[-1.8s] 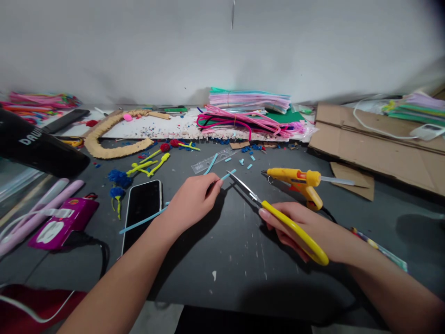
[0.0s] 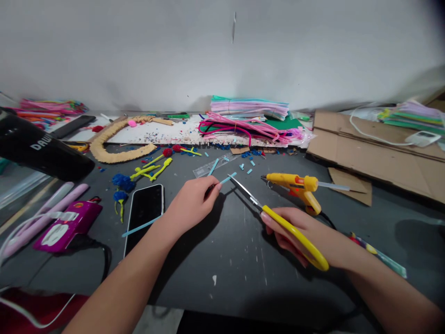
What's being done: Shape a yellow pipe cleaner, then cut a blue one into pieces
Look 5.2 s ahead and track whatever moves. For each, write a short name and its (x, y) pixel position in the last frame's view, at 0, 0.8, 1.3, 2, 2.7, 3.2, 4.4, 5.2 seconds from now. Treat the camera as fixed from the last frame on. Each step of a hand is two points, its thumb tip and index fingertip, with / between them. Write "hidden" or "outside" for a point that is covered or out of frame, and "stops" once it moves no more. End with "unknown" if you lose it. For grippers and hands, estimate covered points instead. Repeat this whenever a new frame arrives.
yellow and red handled scissors: (273, 214) (267, 214) (274, 210) (271, 218) (268, 225) (266, 228) (269, 233) (279, 213)
short light blue pipe cleaner: (223, 181) (222, 183) (223, 193) (210, 206) (210, 206) (210, 206) (210, 206) (220, 168)
left hand: (221, 186)/(220, 192) (220, 188)/(220, 194) (223, 196)/(221, 199) (210, 154)/(205, 149) (230, 156)/(228, 158) (236, 165)/(231, 169) (217, 157)/(226, 159) (214, 174)/(218, 173)
right hand: (262, 217)/(270, 234) (255, 220)/(273, 236) (262, 213)/(272, 233) (261, 222)/(274, 239) (259, 233)/(275, 242) (259, 238)/(274, 247) (262, 241)/(283, 246) (265, 219)/(283, 231)

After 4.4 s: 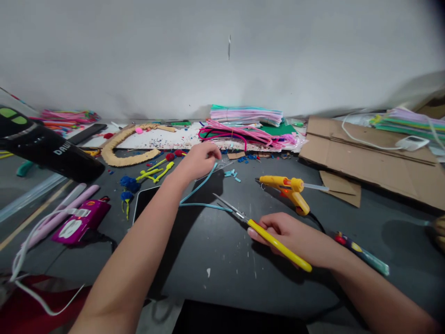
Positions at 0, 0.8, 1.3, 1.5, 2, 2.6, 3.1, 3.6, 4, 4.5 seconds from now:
yellow and red handled scissors: (259, 229) (268, 211) (266, 212) (265, 213) (263, 212) (263, 212) (263, 216) (260, 213) (261, 211) (266, 211)
short light blue pipe cleaner: (205, 205) (215, 170) (220, 170) (221, 170) (223, 173) (224, 174) (224, 181) (223, 185) (216, 181) (220, 175)
left hand: (214, 161)/(223, 162) (211, 176)/(214, 175) (218, 174)/(219, 177) (219, 174)/(220, 178) (221, 176)/(222, 180) (222, 177)/(223, 181) (223, 185)/(223, 189) (223, 187)/(223, 191) (216, 184)/(215, 189) (219, 179)/(219, 182)
right hand: (251, 236)/(272, 242) (254, 216)/(272, 228) (253, 218)/(266, 230) (252, 218)/(265, 230) (251, 217)/(267, 230) (252, 217)/(266, 230) (251, 222)/(266, 240) (245, 218)/(264, 238) (248, 212)/(260, 235) (254, 217)/(261, 237)

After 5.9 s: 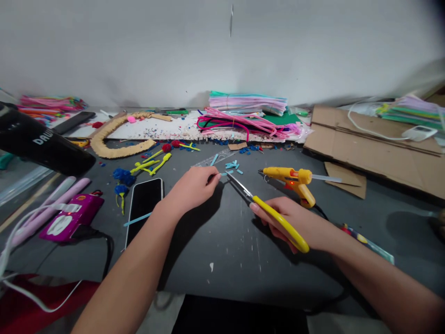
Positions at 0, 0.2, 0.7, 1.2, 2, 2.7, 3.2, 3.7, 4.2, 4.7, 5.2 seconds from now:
yellow and red handled scissors: (264, 206) (264, 202) (270, 205) (267, 206) (265, 205) (272, 201) (268, 203) (266, 205) (267, 205) (265, 206) (260, 204)
right hand: (251, 211)/(269, 226) (250, 207)/(267, 224) (258, 207)/(266, 227) (256, 211)/(264, 227) (254, 212)/(268, 229) (260, 202)/(265, 225) (257, 207)/(264, 226) (256, 210)/(265, 227) (256, 211)/(267, 227) (255, 212)/(266, 228) (248, 206)/(265, 226)

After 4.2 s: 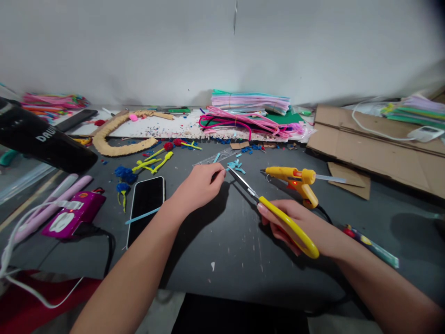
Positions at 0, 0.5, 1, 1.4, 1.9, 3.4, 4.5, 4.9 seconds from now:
short light blue pipe cleaner: (227, 169) (227, 169) (222, 176) (220, 174) (223, 166) (227, 166) (216, 173) (220, 165)
left hand: (225, 173)/(223, 182) (225, 174)/(224, 183) (220, 177)/(217, 185) (216, 175)/(213, 183) (220, 169)/(218, 177) (226, 170)/(225, 178) (212, 177)/(206, 186) (217, 169)/(214, 177)
right hand: (259, 211)/(269, 227) (257, 212)/(268, 228) (250, 205)/(268, 226) (250, 205)/(267, 225) (263, 203)/(265, 226) (256, 210)/(267, 225) (252, 202)/(265, 223) (261, 202)/(264, 225)

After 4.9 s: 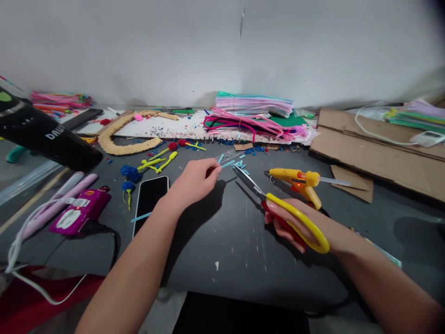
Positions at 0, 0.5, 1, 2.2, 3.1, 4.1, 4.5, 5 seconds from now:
yellow and red handled scissors: (276, 200) (273, 202) (272, 201) (267, 199) (271, 203) (267, 207) (267, 207) (270, 203)
short light blue pipe cleaner: (225, 165) (229, 168) (229, 169) (228, 171) (230, 166) (232, 167) (232, 169) (232, 171)
left hand: (222, 170)/(219, 178) (226, 172)/(223, 181) (227, 173)/(224, 181) (226, 173)/(224, 181) (228, 170)/(229, 174) (230, 172)/(232, 177) (230, 174)/(231, 178) (232, 175)/(229, 180)
right hand: (266, 203)/(268, 225) (262, 204)/(268, 224) (262, 205)/(268, 225) (253, 205)/(269, 223) (261, 207)/(271, 223) (259, 213)/(271, 225) (258, 212)/(272, 226) (259, 208)/(269, 224)

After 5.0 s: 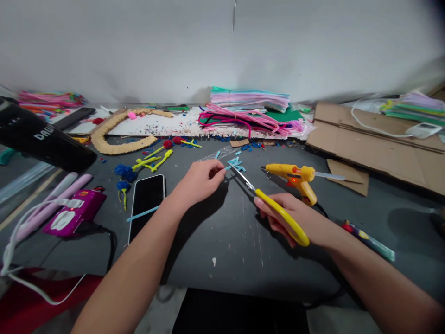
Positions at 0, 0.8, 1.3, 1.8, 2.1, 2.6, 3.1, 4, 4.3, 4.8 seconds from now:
yellow and red handled scissors: (265, 199) (274, 189) (274, 192) (256, 211) (249, 213) (248, 213) (259, 206) (267, 200) stops
long light blue pipe cleaner: (154, 209) (154, 209) (154, 209) (154, 209) (154, 209) (198, 169) (126, 196) (137, 198) (144, 195) (155, 191)
left hand: (227, 172)/(225, 177) (227, 169)/(225, 175) (216, 172)/(215, 174) (206, 176)/(201, 176) (205, 176)/(201, 177) (198, 168)/(202, 164) (203, 157)/(201, 166) (210, 162)/(216, 166) (217, 163)/(220, 168) (220, 168)/(223, 171)
right hand: (254, 204)/(265, 220) (262, 191)/(264, 212) (263, 197)/(271, 213) (257, 218)/(274, 220) (254, 227)/(266, 222) (254, 224)/(267, 221) (255, 214)/(263, 213) (257, 204)/(266, 212) (255, 208)/(267, 215) (255, 211)/(266, 219)

